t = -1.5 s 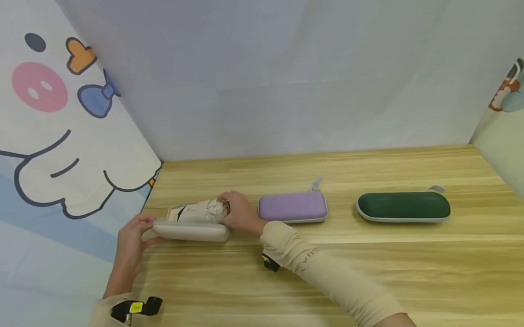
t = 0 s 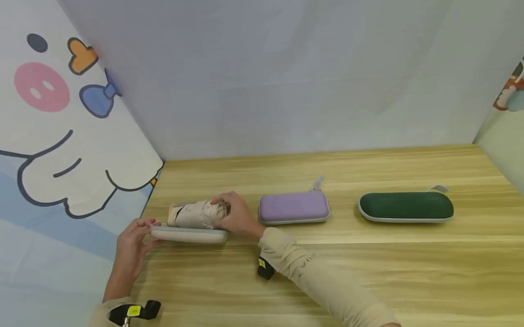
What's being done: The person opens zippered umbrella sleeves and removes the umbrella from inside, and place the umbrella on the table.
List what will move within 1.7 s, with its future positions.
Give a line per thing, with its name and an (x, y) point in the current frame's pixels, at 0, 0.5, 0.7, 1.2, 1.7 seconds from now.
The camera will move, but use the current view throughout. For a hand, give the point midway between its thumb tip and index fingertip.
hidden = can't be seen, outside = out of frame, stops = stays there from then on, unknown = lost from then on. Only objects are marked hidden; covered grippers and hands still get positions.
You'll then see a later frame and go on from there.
beige folded umbrella: (197, 214) (197, 217) (198, 216) (197, 215) (196, 200)
right hand: (212, 211) (210, 213) (210, 211) (211, 207) (214, 194)

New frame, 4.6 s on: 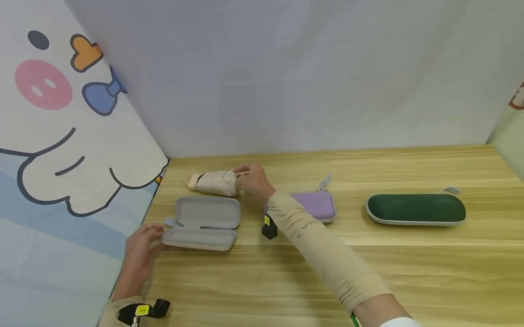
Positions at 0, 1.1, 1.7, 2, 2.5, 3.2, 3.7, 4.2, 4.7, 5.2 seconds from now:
left hand: (166, 222) (189, 186) (218, 187) (230, 188) (253, 192) (270, 204) (272, 208) stops
right hand: (235, 177) (265, 161) (303, 163) (317, 166) (329, 176) (327, 186) (321, 187) (319, 187) (321, 190) (326, 191)

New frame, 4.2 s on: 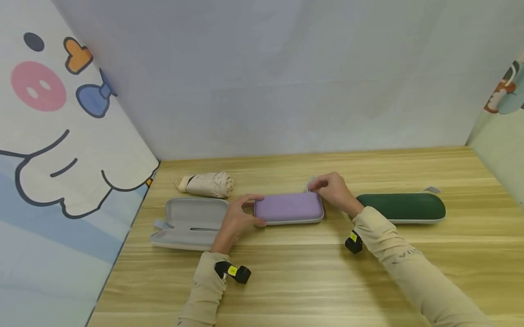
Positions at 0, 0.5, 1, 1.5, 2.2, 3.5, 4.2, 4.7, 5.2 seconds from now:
right hand: (307, 187) (309, 190) (313, 191) (318, 195) (320, 200) (321, 205) (322, 211) (323, 216) (321, 218)

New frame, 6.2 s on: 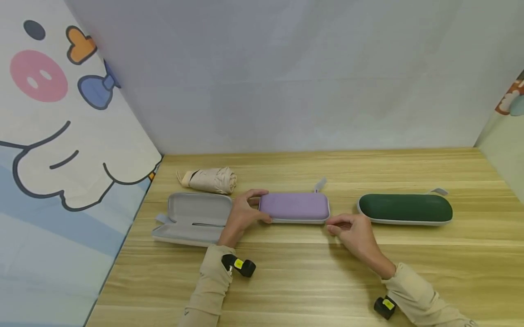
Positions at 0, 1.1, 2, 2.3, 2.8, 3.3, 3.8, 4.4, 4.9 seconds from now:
right hand: (320, 222) (314, 223) (306, 223) (304, 223) (301, 224) (298, 223) (294, 223) (289, 223) (286, 224)

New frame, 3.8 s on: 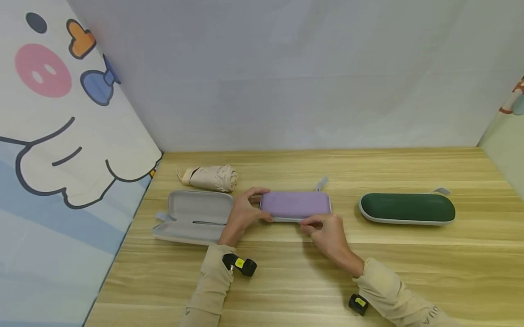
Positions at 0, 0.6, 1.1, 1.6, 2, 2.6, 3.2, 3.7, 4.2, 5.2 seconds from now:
left hand: (267, 203) (267, 203) (267, 203) (268, 203) (267, 203) (268, 203) (268, 203) (269, 207) (269, 210) (274, 215)
right hand: (296, 222) (291, 222) (288, 222) (284, 222) (281, 222) (278, 222) (276, 222) (278, 224) (278, 227) (281, 228)

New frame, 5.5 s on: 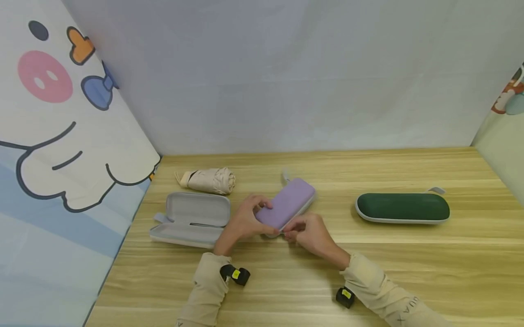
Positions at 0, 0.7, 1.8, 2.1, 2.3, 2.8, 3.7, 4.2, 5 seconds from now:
purple zippered umbrella case: (285, 206) (281, 205) (277, 205) (278, 205) (278, 205) (275, 206) (274, 210) (274, 211) (278, 216)
left hand: (271, 216) (273, 216) (275, 216) (267, 210) (272, 214) (272, 213) (279, 214) (282, 214) (284, 211)
right hand: (281, 229) (284, 231) (288, 233) (288, 233) (288, 233) (293, 231) (297, 232) (300, 230) (307, 227)

